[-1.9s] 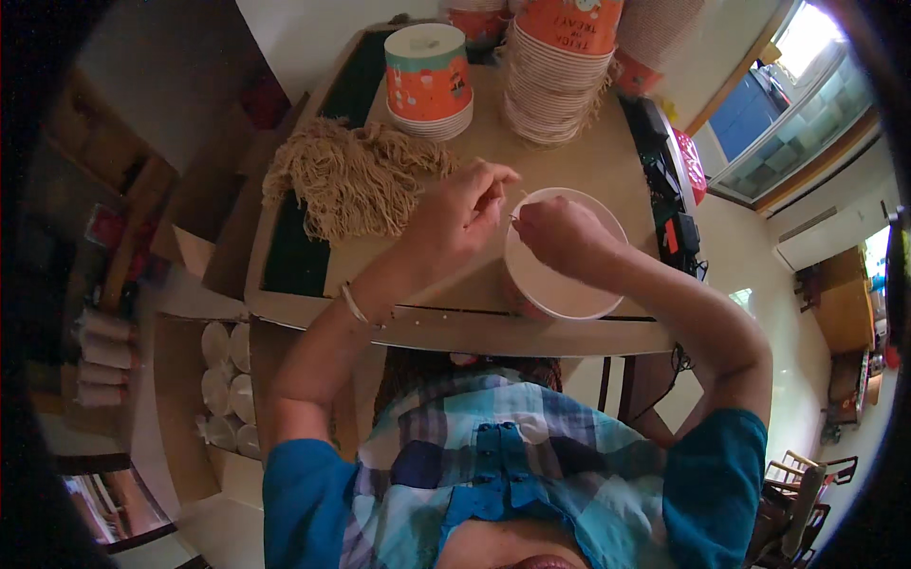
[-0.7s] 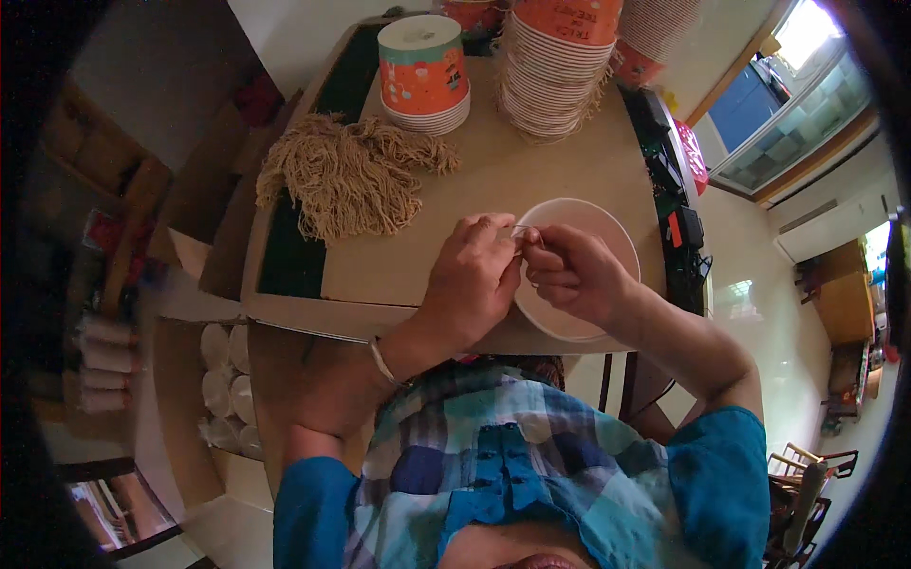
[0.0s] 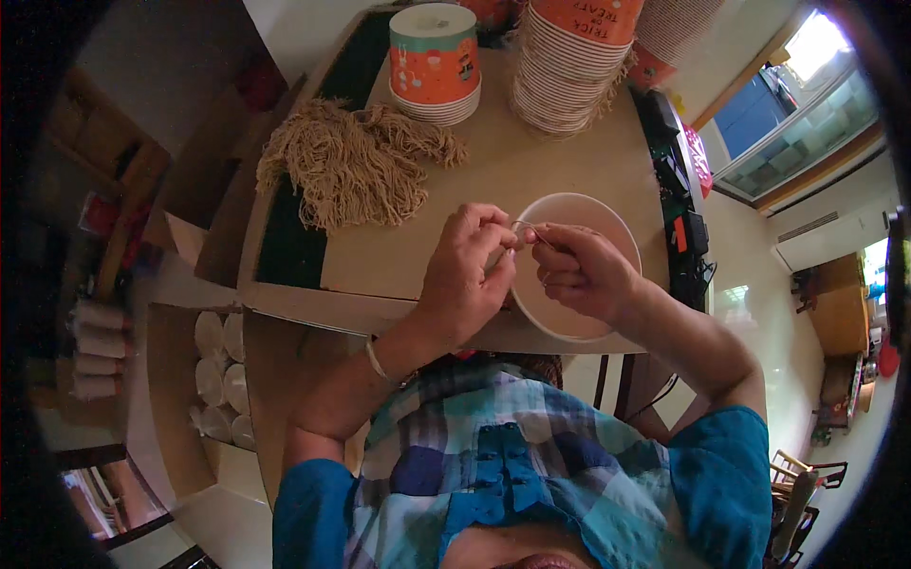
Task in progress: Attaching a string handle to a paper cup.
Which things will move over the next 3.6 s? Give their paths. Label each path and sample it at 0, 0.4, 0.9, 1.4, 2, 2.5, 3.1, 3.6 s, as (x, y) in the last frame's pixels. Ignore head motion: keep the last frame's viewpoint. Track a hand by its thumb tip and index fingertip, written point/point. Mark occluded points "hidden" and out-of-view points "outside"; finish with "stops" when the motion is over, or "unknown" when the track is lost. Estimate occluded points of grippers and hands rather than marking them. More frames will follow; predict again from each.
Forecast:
orange paper cup with white interior: (575, 267) (576, 271) (575, 270) (565, 278) (565, 282) (564, 284) (567, 288) (566, 294)
left hand: (509, 257)/(514, 239) (520, 273)/(527, 235) (528, 266)/(530, 245) (512, 261)/(508, 251) (505, 243)/(508, 231) (491, 248)/(491, 240) (495, 259)/(493, 253) (512, 245)/(511, 235)
right hand: (544, 228)/(533, 238) (546, 234)/(543, 246) (543, 234)/(538, 247) (536, 233)/(528, 244) (536, 234)/(533, 241) (534, 233)/(533, 240) (530, 235)/(533, 241) (531, 249)/(533, 251)

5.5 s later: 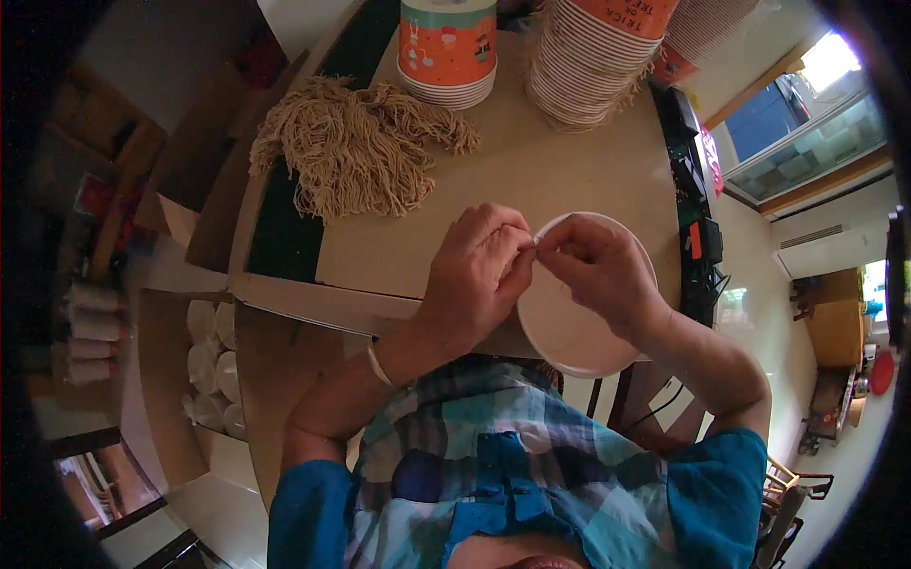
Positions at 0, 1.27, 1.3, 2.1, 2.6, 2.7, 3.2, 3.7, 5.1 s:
right hand: (541, 254)/(543, 252) (553, 257)/(541, 242) (552, 257)/(542, 242) (553, 251)/(548, 247) (549, 259)/(550, 257) (549, 261)/(550, 258) (548, 256)/(548, 251) (547, 252)/(549, 242) (560, 261)/(561, 254)

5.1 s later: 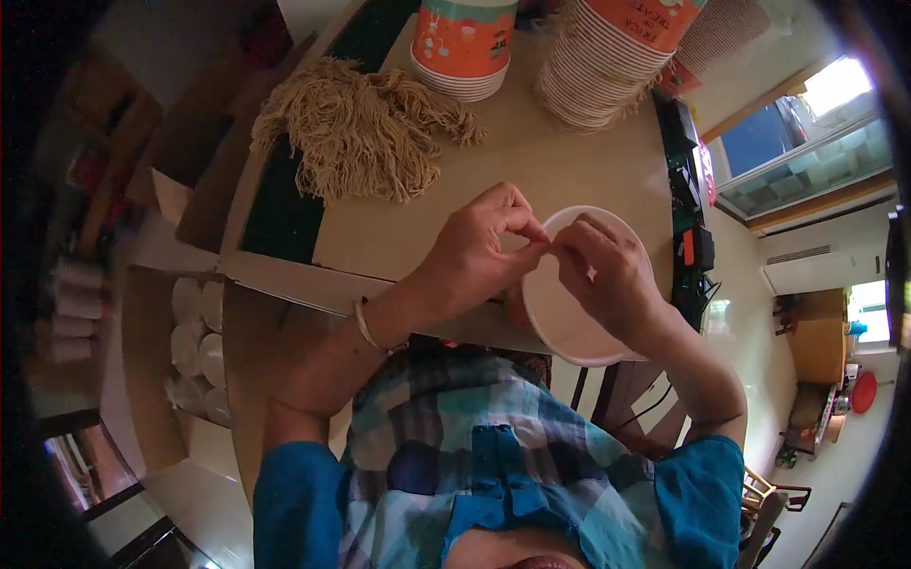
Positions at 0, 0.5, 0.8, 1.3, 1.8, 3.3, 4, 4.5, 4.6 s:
piece of tan twine: (554, 246) (582, 284) (575, 278) (553, 250) (548, 254) stops
left hand: (542, 253)/(539, 241) (542, 258)/(543, 249) (544, 254)/(543, 250) (544, 252)/(543, 250) (542, 245)/(544, 239) (525, 268)/(520, 256) (531, 257)/(526, 247) (532, 260)/(528, 247) (537, 262)/(534, 250)

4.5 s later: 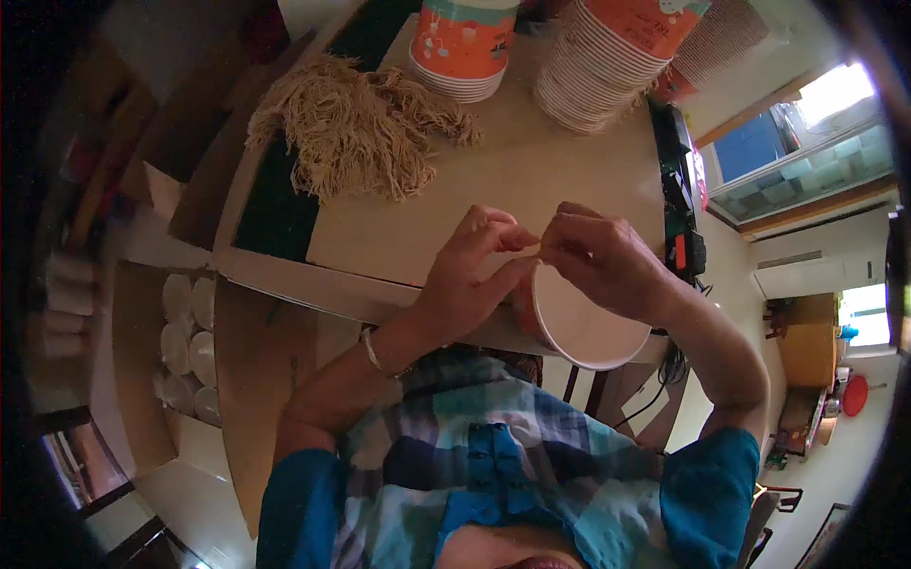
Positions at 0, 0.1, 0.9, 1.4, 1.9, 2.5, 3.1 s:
orange paper cup with white interior: (587, 293) (589, 294) (601, 295) (604, 292) (591, 303) (601, 305) (592, 293)
piece of tan twine: (539, 252) (542, 253) (600, 261) (630, 253) (626, 206) (635, 320) (649, 307)
left hand: (529, 261)/(525, 249) (534, 264)/(531, 252) (536, 263)/(537, 253) (529, 263)/(529, 255) (542, 248)/(533, 246) (562, 243)/(565, 223) (548, 244)/(551, 229)
right hand: (554, 254)/(557, 250) (552, 257)/(556, 249) (611, 263)/(617, 267) (650, 251)/(650, 258) (624, 200)/(628, 207) (615, 229)/(610, 230) (650, 302)/(660, 306)

